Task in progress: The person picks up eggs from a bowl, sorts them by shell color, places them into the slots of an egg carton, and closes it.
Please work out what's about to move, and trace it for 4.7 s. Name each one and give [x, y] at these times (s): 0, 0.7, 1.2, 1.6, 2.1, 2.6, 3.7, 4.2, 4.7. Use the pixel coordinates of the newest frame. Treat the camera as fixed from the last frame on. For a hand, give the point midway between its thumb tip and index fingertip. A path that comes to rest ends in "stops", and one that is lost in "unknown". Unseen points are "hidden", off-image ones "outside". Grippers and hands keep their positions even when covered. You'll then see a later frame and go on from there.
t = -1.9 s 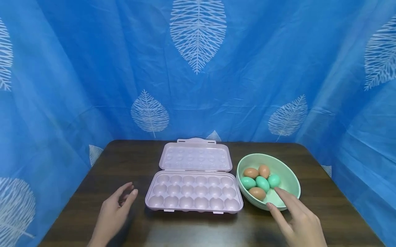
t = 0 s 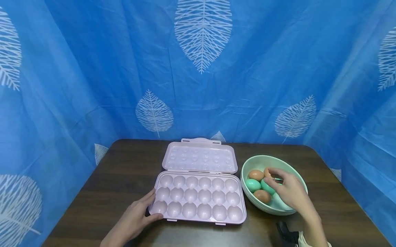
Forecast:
brown egg: [262, 197] [262, 197] [257, 194] [257, 194] [256, 193] [255, 190] [254, 175] [252, 175] [246, 176]
right hand: [267, 175] [261, 189] [257, 193] [257, 196] [257, 194] [255, 190] [256, 175] [253, 175] [247, 177]

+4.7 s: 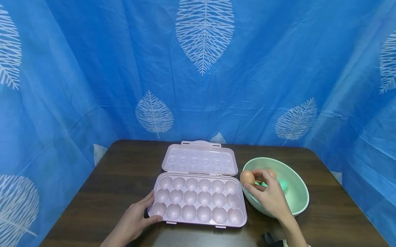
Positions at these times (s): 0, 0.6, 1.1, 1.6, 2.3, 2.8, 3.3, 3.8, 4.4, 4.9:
brown egg: [247, 178] [229, 181] [219, 180] [211, 182] [205, 181] [197, 182] [188, 182] [181, 183] [177, 186] [171, 185]
right hand: [248, 179] [230, 182] [219, 183] [211, 184] [206, 183] [199, 185] [190, 185] [181, 184] [177, 187] [170, 186]

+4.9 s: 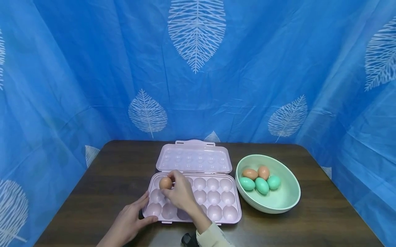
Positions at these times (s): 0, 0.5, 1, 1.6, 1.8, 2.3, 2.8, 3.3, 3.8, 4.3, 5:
right hand: [165, 185] [162, 182] [160, 181] [160, 181] [161, 181] [161, 181] [162, 181] [167, 175] [179, 169] [186, 169] [199, 169]

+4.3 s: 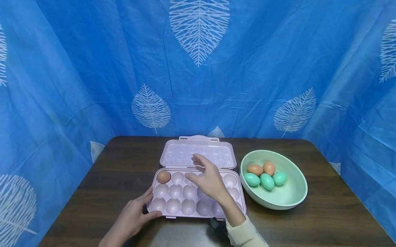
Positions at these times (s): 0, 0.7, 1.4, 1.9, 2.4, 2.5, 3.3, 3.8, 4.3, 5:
right hand: [189, 164] [202, 165] [216, 162] [224, 162] [233, 159] [236, 158] [254, 155] [258, 158] [259, 161] [251, 167]

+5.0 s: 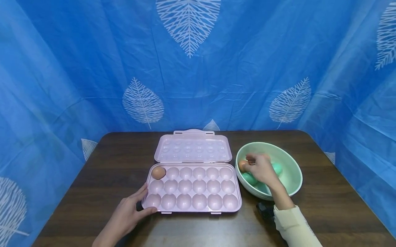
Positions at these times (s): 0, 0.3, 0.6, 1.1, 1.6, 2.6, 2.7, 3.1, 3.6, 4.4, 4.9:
brown egg: [243, 165] [243, 168] [244, 168] [243, 166] [245, 165] [246, 160] [246, 160] [243, 158] [237, 157] [223, 159] [215, 162]
right hand: [246, 161] [244, 166] [243, 168] [245, 166] [245, 163] [249, 157] [249, 156] [247, 155] [241, 155] [228, 155] [221, 159]

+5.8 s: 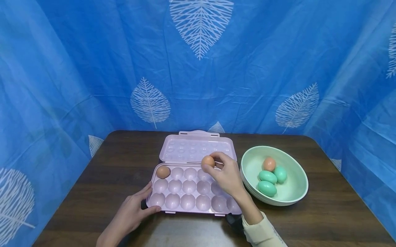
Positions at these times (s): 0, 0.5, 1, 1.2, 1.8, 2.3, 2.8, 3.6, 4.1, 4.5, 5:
brown egg: [208, 163] [199, 162] [189, 159] [185, 160] [179, 163] [176, 168] [176, 170] stops
right hand: [207, 163] [197, 161] [187, 158] [184, 158] [179, 161] [176, 166] [175, 169] [173, 171] [174, 167] [175, 164] [179, 161]

